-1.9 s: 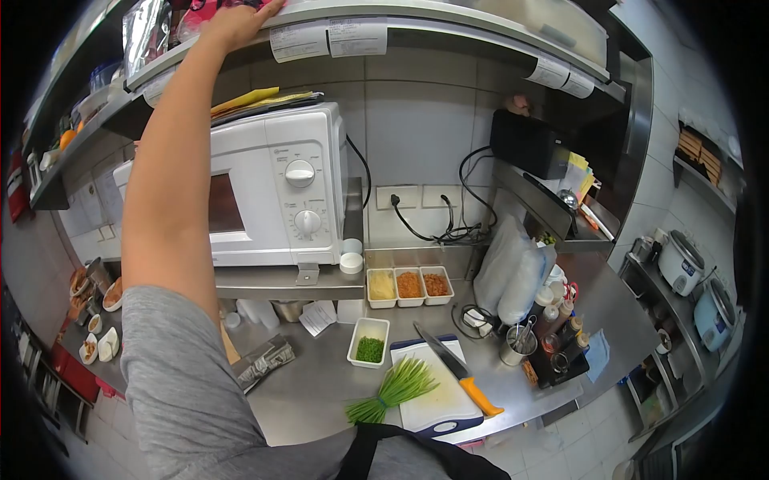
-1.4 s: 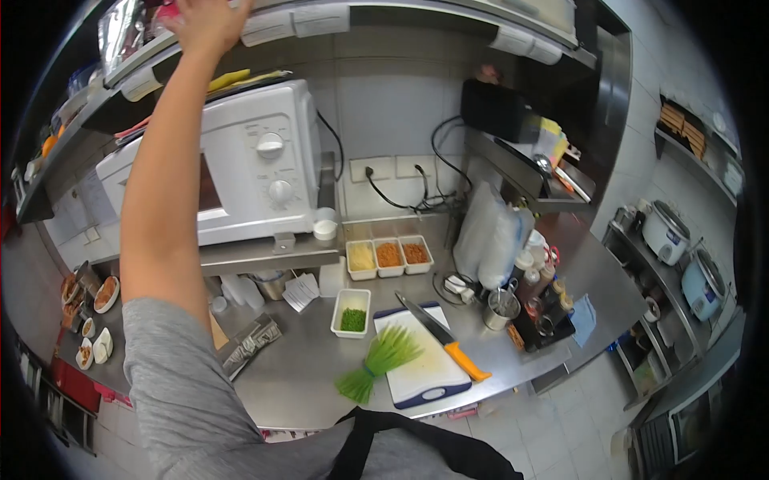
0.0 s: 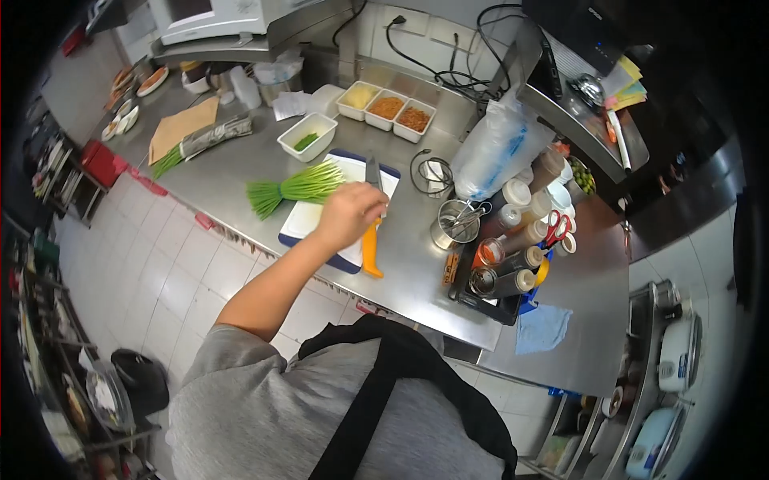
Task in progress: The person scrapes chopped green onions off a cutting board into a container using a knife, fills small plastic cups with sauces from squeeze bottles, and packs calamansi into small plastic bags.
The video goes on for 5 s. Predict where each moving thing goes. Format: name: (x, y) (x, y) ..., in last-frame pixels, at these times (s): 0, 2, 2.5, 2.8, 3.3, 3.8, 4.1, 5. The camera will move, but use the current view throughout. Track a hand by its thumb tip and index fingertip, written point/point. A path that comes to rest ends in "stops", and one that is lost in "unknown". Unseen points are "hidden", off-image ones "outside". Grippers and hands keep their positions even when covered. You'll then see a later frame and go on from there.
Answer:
stack of clear plastic cups: hidden hidden hidden hidden (240, 111) (293, 137) (310, 137) (308, 121)
short stack of clear plastic cups: hidden hidden (225, 105) (225, 105) (225, 105) (229, 110) (231, 113) (280, 109)

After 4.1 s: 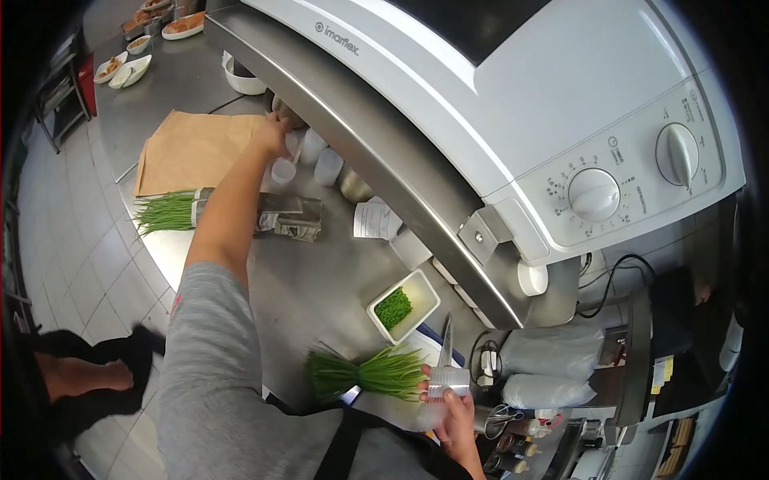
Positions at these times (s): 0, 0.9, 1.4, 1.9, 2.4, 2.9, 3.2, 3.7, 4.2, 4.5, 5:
stack of clear plastic cups: (448, 382) (484, 412) (531, 478) outside (535, 418) hidden hidden hidden hidden hidden hidden
short stack of clear plastic cups: (284, 170) (464, 391) hidden hidden hidden hidden hidden hidden hidden hidden hidden
left hand: (288, 156)/(289, 129) (439, 391)/(469, 361) (510, 476)/(536, 465) outside outside/(561, 467) (396, 376)/(387, 378) (306, 205)/(298, 200) (317, 128)/(327, 107) (324, 107)/(333, 86) (314, 98)/(319, 75) (214, 210)/(223, 181)
right hand: (442, 390)/(443, 369) (461, 415)/(496, 389) (514, 477)/(527, 452) outside/(560, 472) (528, 422)/(544, 413) (555, 437)/(569, 432) (541, 460)/(551, 457) outside outside outside outside

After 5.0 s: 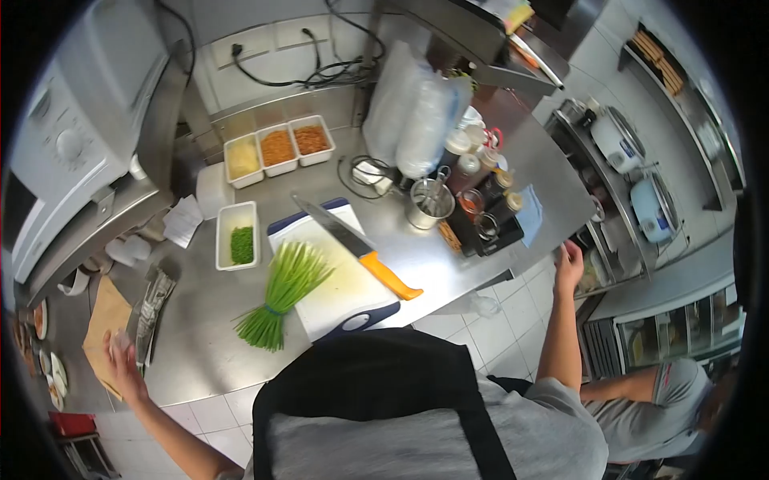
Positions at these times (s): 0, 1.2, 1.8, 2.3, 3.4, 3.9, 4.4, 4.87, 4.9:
small clear lidded sauce cup: (120, 346) (501, 194) (505, 187) (505, 189) (504, 190) (512, 175) (502, 188) (464, 236) (464, 236)
squeeze bottle of brown sauce: (495, 184) (512, 152) (523, 160) (528, 163) (524, 162) (518, 149) (491, 158) (482, 167) (482, 167)
left hand: (112, 346)/(106, 332) (498, 210)/(486, 181) (501, 200)/(489, 173) (502, 203)/(489, 177) (502, 205)/(489, 177) (509, 192)/(494, 162) (494, 203)/(479, 173) (463, 249)/(447, 224) (462, 250)/(446, 225)
right hand: (562, 245)/(565, 242) (508, 166)/(501, 138) (523, 162)/(513, 150) (526, 156)/(516, 153) (525, 155)/(514, 154) (520, 156)/(510, 140) (491, 168)/(483, 145) (506, 166)/(495, 145) (513, 162)/(504, 144)

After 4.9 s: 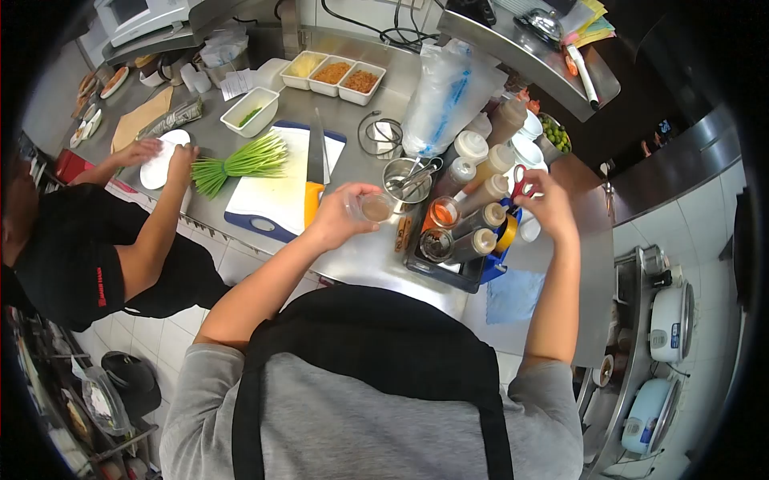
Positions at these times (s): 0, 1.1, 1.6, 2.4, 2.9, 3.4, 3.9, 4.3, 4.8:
small clear lidded sauce cup: (376, 208) (353, 224) stops
small clear plastic bag: hidden hidden hidden hidden (444, 58) (406, 13) (340, 152) (335, 110) (323, 165)
left hand: (375, 229)/(378, 194) (353, 226)/(360, 209) (353, 227)/(355, 221) (352, 226)/(349, 215) (425, 66)/(422, 44) outside (254, 128)/(242, 106) (287, 128)/(279, 100) (313, 158)/(309, 135)
right hand: (514, 200)/(519, 176) (361, 228)/(367, 222) (359, 223)/(367, 218) (357, 225)/(366, 219) (372, 198)/(380, 180) (384, 141)/(399, 116) (367, 141)/(372, 111) (324, 170)/(315, 117) (334, 194)/(351, 144)

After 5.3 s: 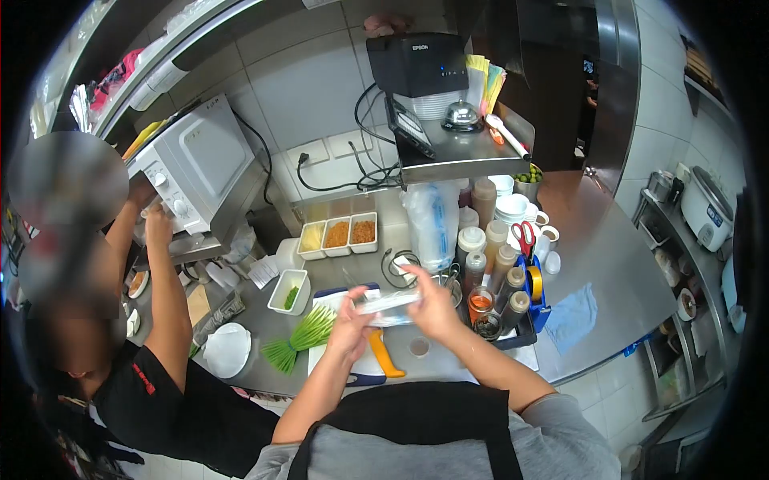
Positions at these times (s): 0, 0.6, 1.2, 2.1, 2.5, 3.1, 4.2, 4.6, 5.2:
small clear plastic bag: (387, 305) (376, 309) (369, 308) (418, 339) stops
handful of green calamansi: hidden hidden hidden hidden hidden hidden (524, 169) (518, 170) (591, 181)
left hand: (377, 314)/(367, 291) (353, 317)/(362, 309) (351, 326)/(354, 300) (407, 353)/(414, 323) (408, 357)/(415, 325) (464, 365)/(462, 352) (462, 364)/(445, 359) (467, 360)/(453, 348) (435, 358)/(432, 350)
right hand: (412, 307)/(406, 270) (399, 308)/(384, 302) (421, 343)/(419, 334) (427, 346)/(428, 346) (431, 344)/(425, 341) (578, 160)/(575, 154) (522, 167)/(524, 164) (518, 177)/(514, 168) (592, 169)/(582, 161)

